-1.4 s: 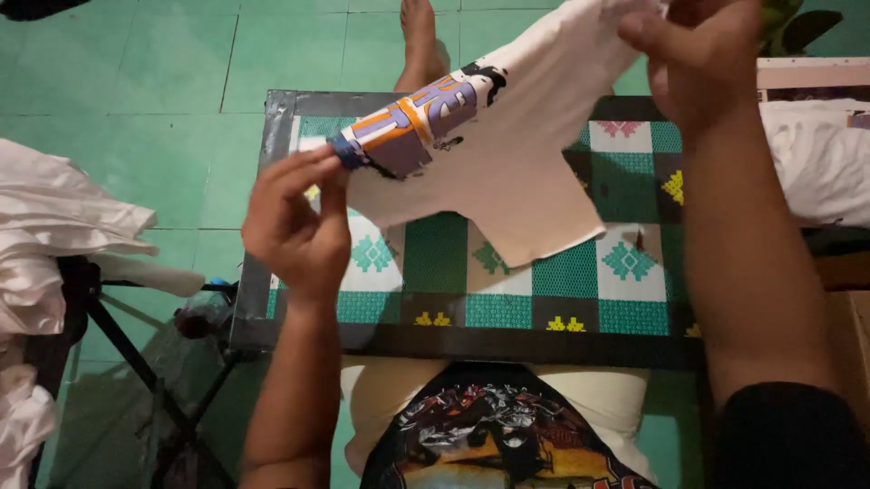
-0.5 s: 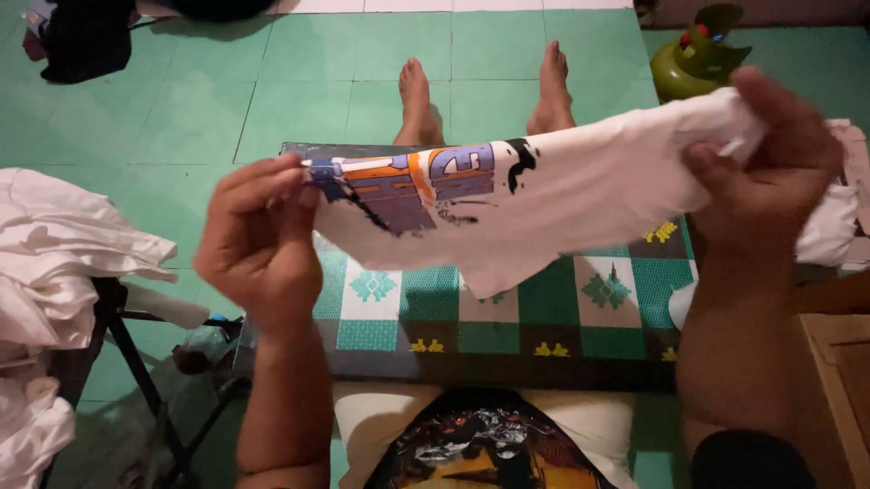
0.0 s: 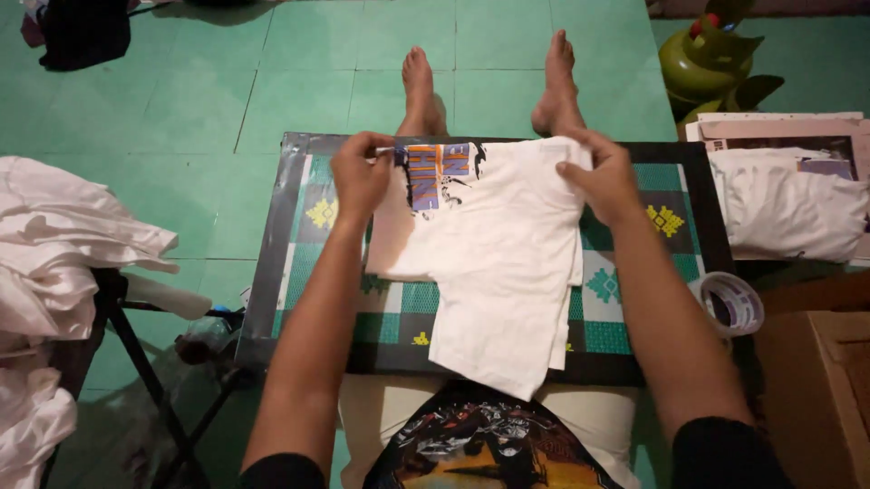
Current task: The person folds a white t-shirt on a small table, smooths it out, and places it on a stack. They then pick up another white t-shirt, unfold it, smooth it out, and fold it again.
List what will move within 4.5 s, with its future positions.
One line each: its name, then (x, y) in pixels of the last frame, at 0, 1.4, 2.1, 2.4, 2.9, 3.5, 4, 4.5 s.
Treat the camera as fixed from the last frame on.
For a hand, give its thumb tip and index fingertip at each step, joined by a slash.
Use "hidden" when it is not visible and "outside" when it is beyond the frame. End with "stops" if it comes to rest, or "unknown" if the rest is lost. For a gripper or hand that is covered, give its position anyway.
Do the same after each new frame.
white printed t-shirt: (492, 244) (492, 232) (492, 234) (488, 224) (489, 227) (489, 207) (488, 205) (481, 202)
left hand: (388, 153)/(390, 142) (490, 377)/(478, 342) (468, 225)/(473, 219) (488, 269)/(492, 246) (464, 337)/(466, 331) (456, 215)/(453, 213) (466, 231)/(461, 212) (540, 265)/(521, 210)
right hand: (556, 168)/(566, 131) (544, 351)/(545, 350) (572, 230)/(572, 228) (549, 299)/(553, 283) (556, 348)/(557, 341) (560, 217)/(553, 204) (557, 226)/(571, 200) (539, 212)/(565, 201)

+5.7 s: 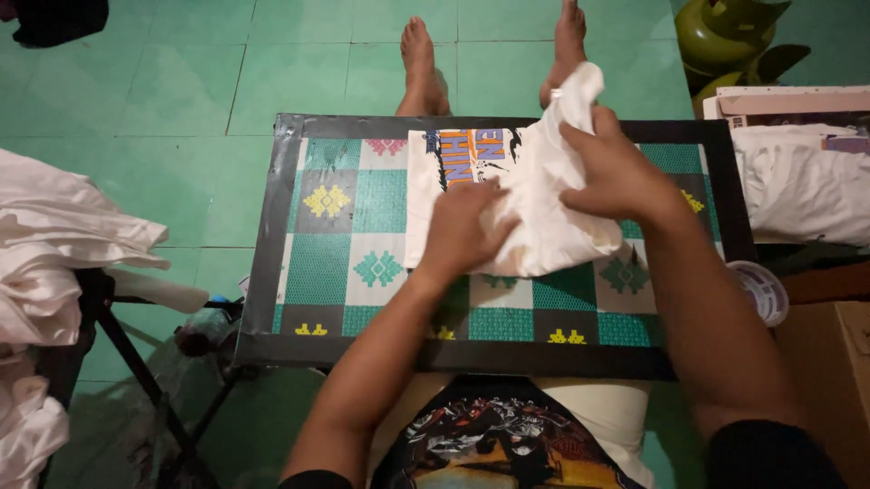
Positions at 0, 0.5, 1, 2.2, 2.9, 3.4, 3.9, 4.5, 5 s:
white printed t-shirt: (523, 190) (466, 187) (450, 195) (504, 172) (711, 153) (851, 140) (795, 152) stops
left hand: (516, 220)/(508, 192) (386, 151)/(421, 167) (426, 172)/(412, 166) (452, 180)/(426, 141) (540, 238)/(536, 184) (540, 237)/(538, 183) (536, 243)/(531, 189) (340, 239)/(315, 208) outside
right hand: (562, 200)/(560, 125) (438, 207)/(437, 158) (482, 166)/(497, 138) (513, 194)/(524, 102) unknown

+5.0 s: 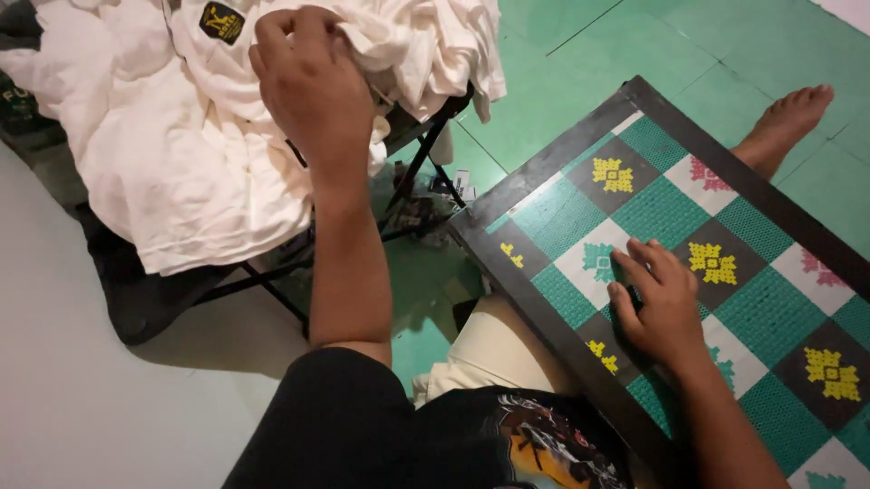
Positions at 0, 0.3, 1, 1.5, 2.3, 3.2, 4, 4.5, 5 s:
white printed t-shirt: (333, 48) (323, 48) (398, 68) (390, 77) (467, 149) (692, 297) (704, 337) (737, 357) (741, 366)
left hand: (327, 41)/(329, 27) (392, 25)/outside (663, 256)/(677, 257) (564, 291)/(575, 292) (420, 175)/(456, 134) (674, 386)/(640, 362) (789, 309)/(823, 293) (707, 302)/(715, 283) (722, 333)/(704, 316)
right hand: (616, 289)/(616, 255) (610, 295)/(610, 260) (693, 213)/(660, 198) (559, 212)/(555, 200) (744, 306)/(743, 301) (687, 361)/(682, 296) (737, 343)/(828, 302) outside (814, 360)/(842, 333)

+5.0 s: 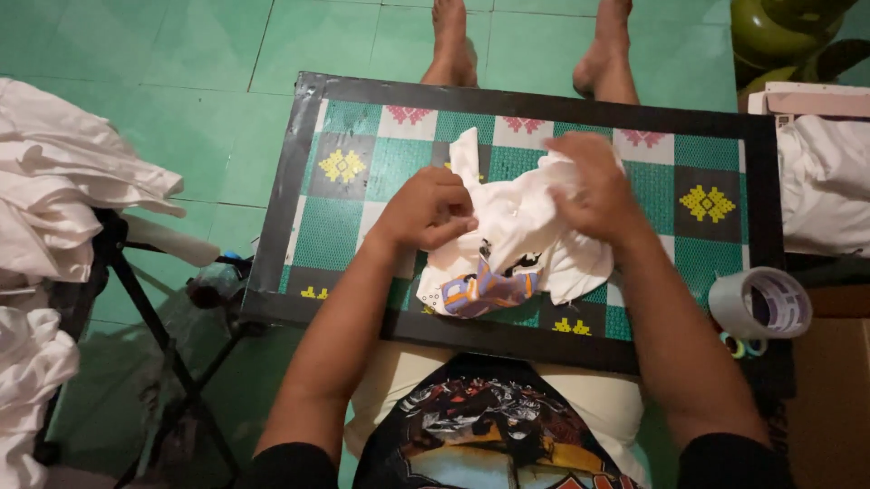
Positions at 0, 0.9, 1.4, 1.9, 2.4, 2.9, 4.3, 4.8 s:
white printed t-shirt: (517, 234) (525, 235) (524, 245) (524, 247) (517, 237) (521, 214) (524, 180) (515, 222)
left hand: (479, 227)/(466, 220) (494, 242)/(499, 225) (510, 265)/(525, 229) (516, 280)/(513, 249) (442, 204)/(438, 190) (437, 203)/(379, 189) (372, 213)/(368, 239) (432, 211)/(418, 165)
right hand: (550, 191)/(549, 158) (605, 161)/(613, 157) (640, 179)/(625, 172) (606, 187)/(603, 184) (597, 181)/(617, 179) (655, 142)/(670, 142) (644, 247)/(663, 239) (558, 245)/(574, 195)

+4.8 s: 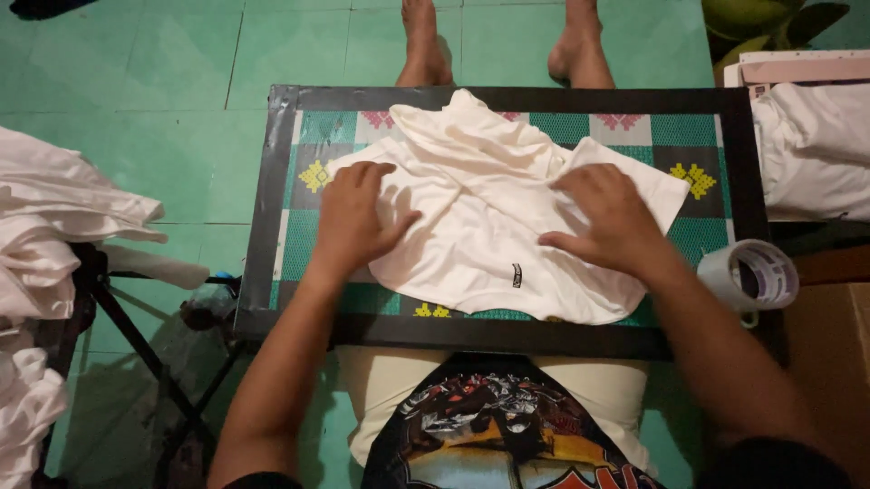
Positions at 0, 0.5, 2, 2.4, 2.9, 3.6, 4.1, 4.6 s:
white printed t-shirt: (496, 217) (504, 226) (489, 246) (492, 245) (492, 244) (505, 218) (494, 225) (481, 232)
left hand: (412, 214)/(394, 169) (398, 232)/(392, 214) (405, 220)/(389, 218) (446, 205)/(451, 177) (422, 224)/(419, 209) (447, 119)/(448, 107) (364, 139)/(341, 121) (408, 269)/(396, 235)
right hand: (541, 237)/(553, 185) (576, 179)/(577, 172) (569, 194)/(585, 180) (558, 170)/(571, 163) (564, 224)/(560, 192) (615, 160)/(605, 127) (610, 160)/(628, 150) (579, 227)/(586, 219)

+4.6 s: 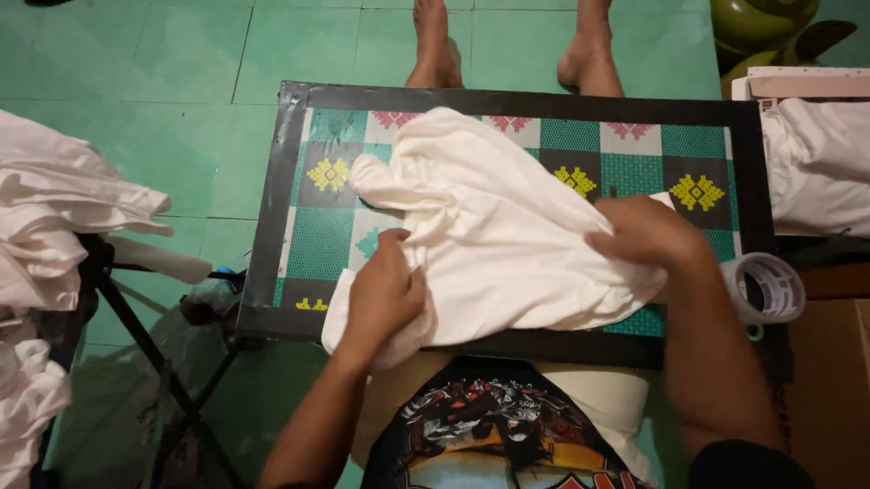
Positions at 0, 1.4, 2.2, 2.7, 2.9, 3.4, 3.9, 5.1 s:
white printed t-shirt: (489, 238) (501, 244) (495, 242) (496, 248) (495, 251) (498, 237) (502, 255) (502, 252)
left hand: (416, 273)/(405, 237) (393, 163)/(392, 138) (353, 146)/(360, 142) (402, 170)/(381, 148) (398, 168)/(374, 148) (378, 161)/(395, 136) (390, 154)/(363, 161) (385, 156)/(383, 159)
right hand: (588, 236)/(595, 228) (587, 170)/(592, 146) (597, 155)/(607, 133) (581, 194)/(601, 189) (576, 202)/(583, 181) (607, 184)/(613, 151) (607, 184)/(634, 180) (593, 185)/(612, 158)

